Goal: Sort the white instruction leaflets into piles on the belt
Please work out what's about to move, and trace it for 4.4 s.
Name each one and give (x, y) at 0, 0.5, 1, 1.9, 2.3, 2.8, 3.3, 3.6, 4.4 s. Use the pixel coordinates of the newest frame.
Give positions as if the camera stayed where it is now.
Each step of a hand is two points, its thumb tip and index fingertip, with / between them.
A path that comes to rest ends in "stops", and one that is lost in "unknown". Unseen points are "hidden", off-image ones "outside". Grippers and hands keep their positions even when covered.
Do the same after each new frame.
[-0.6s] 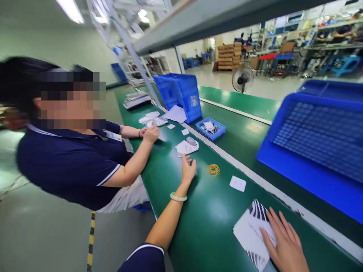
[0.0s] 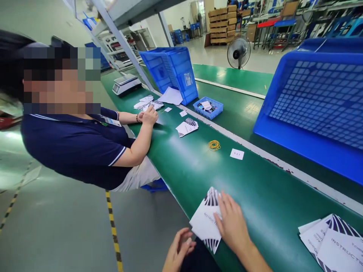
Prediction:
stack of white instruction leaflets: (208, 220) (216, 222) (232, 210) (255, 192) (256, 192) (239, 163) (253, 184) (255, 192) (250, 182)
white instruction leaflet: hidden hidden hidden hidden hidden (275, 187) (280, 191) (285, 191) (285, 191)
right hand: (218, 213)/(217, 197) (231, 218)/(236, 199) unknown

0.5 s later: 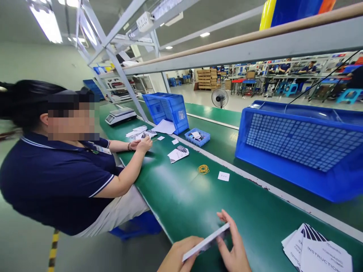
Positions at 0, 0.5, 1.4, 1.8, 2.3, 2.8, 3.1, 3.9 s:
stack of white instruction leaflets: (206, 242) (220, 228) (239, 209) (240, 210) (224, 183) (237, 201) (239, 209) (234, 199)

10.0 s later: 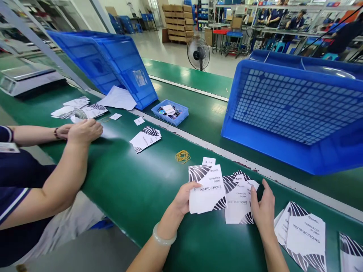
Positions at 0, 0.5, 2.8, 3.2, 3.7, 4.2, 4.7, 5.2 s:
stack of white instruction leaflets: (207, 189) (213, 190) (218, 209) (218, 202) (227, 212) (230, 212) (234, 207) (235, 216)
white instruction leaflet: (239, 201) (236, 212) hidden hidden hidden hidden hidden hidden
white instruction leaflet: hidden hidden (246, 205) (246, 188) (247, 183) stops
left hand: (200, 186)/(212, 183) (209, 188)/(219, 184) (213, 199)/(233, 201) (211, 193)/(231, 195) (222, 210)/(230, 205) (224, 209)/(229, 204) (226, 206)/(227, 200) (230, 209)/(229, 201)
right hand: (252, 188)/(262, 179) (233, 203)/(243, 186) (259, 198)/(254, 194) (254, 197)/(263, 186) (241, 202)/(241, 194) (248, 203)/(244, 205) (254, 204)/(244, 201) (251, 201)/(249, 188)

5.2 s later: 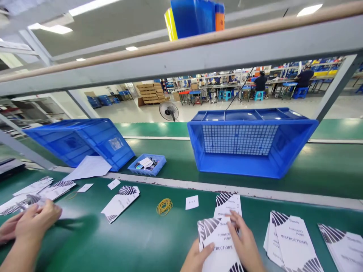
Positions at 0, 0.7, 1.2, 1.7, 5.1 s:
stack of white instruction leaflets: (220, 246) (202, 235) (204, 236) (204, 236) outside
left hand: (214, 241)/(216, 234) (211, 236)/(208, 223) unknown
right hand: (230, 222)/(229, 211) (221, 216)/(222, 202) (223, 232)/(223, 212) (220, 234)/(223, 213) unknown

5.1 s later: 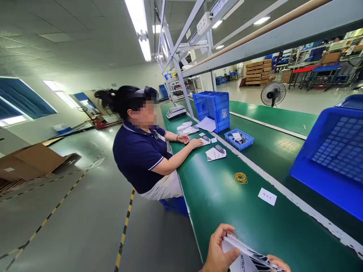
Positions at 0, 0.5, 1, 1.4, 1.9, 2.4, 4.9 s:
stack of white instruction leaflets: (250, 257) (264, 267) (263, 266) (260, 269) (262, 270) outside (302, 238)
left hand: (238, 253)/(234, 231) (244, 238)/(242, 234) (243, 234)/(241, 228) (244, 241)/(240, 226) (247, 254)/(246, 239) (249, 264)/(260, 258) (290, 243)/(297, 238)

